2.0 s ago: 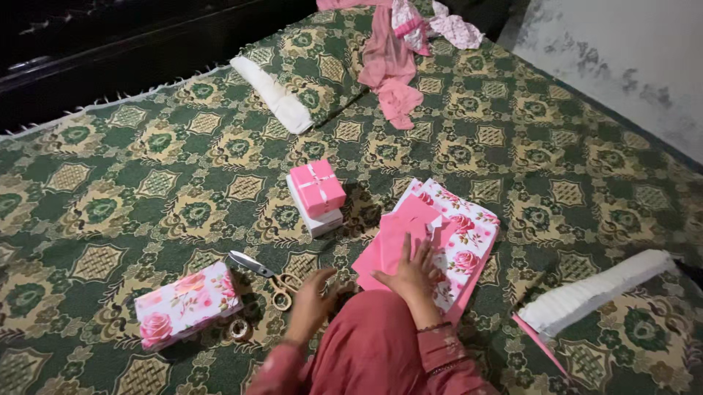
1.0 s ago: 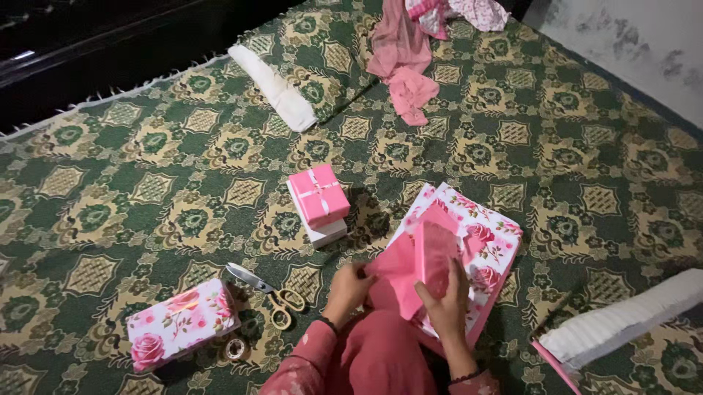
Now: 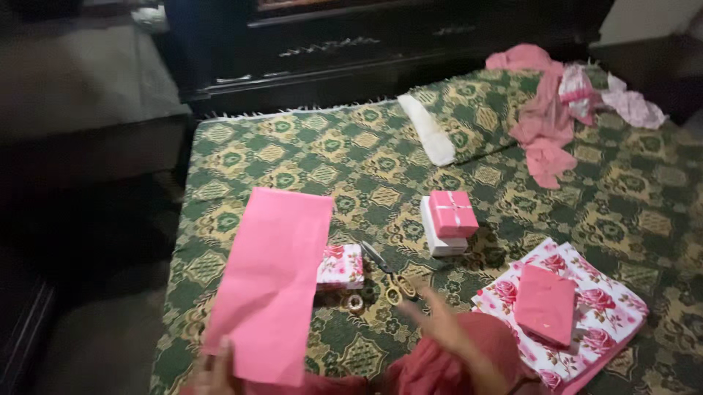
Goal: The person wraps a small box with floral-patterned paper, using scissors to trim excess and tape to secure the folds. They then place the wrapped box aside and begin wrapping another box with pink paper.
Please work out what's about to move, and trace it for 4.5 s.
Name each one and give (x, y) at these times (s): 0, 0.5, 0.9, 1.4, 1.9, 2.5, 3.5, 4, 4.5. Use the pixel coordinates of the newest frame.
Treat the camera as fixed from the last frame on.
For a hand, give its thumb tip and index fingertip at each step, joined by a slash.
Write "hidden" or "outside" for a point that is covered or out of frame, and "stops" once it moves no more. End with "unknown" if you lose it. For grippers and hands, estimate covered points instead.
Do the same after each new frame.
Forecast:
pink wrapping paper sheet: (271, 285) (286, 310) (278, 328) (225, 219) (244, 229) (283, 176) (320, 228) (328, 229) (319, 225)
left hand: (242, 330)/(237, 317) (287, 367)/(253, 341) (275, 369)/(264, 331) (201, 261)/(198, 223) (247, 253)/(240, 237) (287, 230)/(274, 205) (302, 244)/(288, 220) (307, 260)/(308, 247) (302, 285)/(310, 251)
right hand: (405, 305)/(414, 280) (319, 355)/(322, 321) (326, 359)/(327, 308) (339, 263)/(332, 216) (309, 263)/(302, 246) (336, 222)/(335, 211) (341, 239)/(359, 211) (349, 273)/(332, 243) (355, 266)/(328, 260)

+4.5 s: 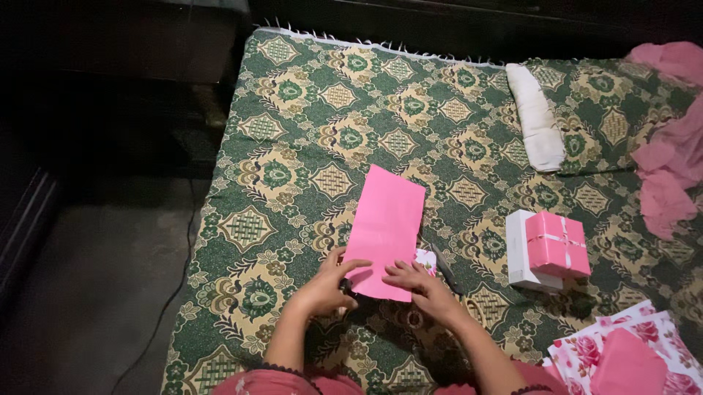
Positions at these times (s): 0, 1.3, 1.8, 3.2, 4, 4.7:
pink wrapping paper sheet: (384, 233) (386, 234) (387, 235) (395, 238) (401, 242) (395, 242)
left hand: (351, 305)/(366, 263) (358, 270)/(351, 273) (361, 269)/(350, 275) (368, 268)/(358, 266) (367, 268)/(357, 266) (365, 268)/(355, 261)
right hand: (415, 295)/(384, 278) (402, 276)/(411, 254) (401, 281)/(421, 247) (393, 295)/(415, 264) (416, 288)/(435, 266) (409, 281)/(434, 253)

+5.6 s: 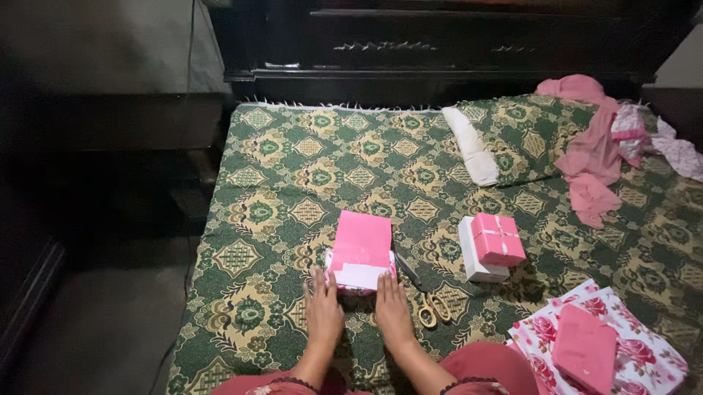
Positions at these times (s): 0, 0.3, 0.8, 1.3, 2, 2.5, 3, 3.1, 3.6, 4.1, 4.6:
pink wrapping paper sheet: (361, 248) (361, 252) (363, 254) (340, 228) (317, 218) (313, 226) (311, 229) (309, 229) (320, 232) (330, 244) (330, 245)
gold-handled scissors: (423, 292) (423, 292) (426, 290) (434, 290) (378, 285) (380, 286) (383, 281) (384, 283) (382, 283) (376, 283) (376, 282)
left hand: (330, 302)/(328, 270) (363, 297)/(355, 278) (339, 278)/(333, 256) (325, 260)/(316, 240) (324, 260)/(326, 240) (321, 258)/(320, 241) (320, 259)/(319, 241) (319, 258)/(318, 241) (327, 262)/(327, 245) (338, 268)/(336, 250) (340, 269)/(325, 246)
right hand: (381, 309)/(384, 274) (374, 298)/(373, 284) (428, 303)/(443, 303) (426, 300)/(434, 305) (404, 310)/(406, 293) (398, 313)/(401, 298) (405, 308)/(406, 295) (402, 312)/(405, 296) (400, 311)/(402, 295) stops

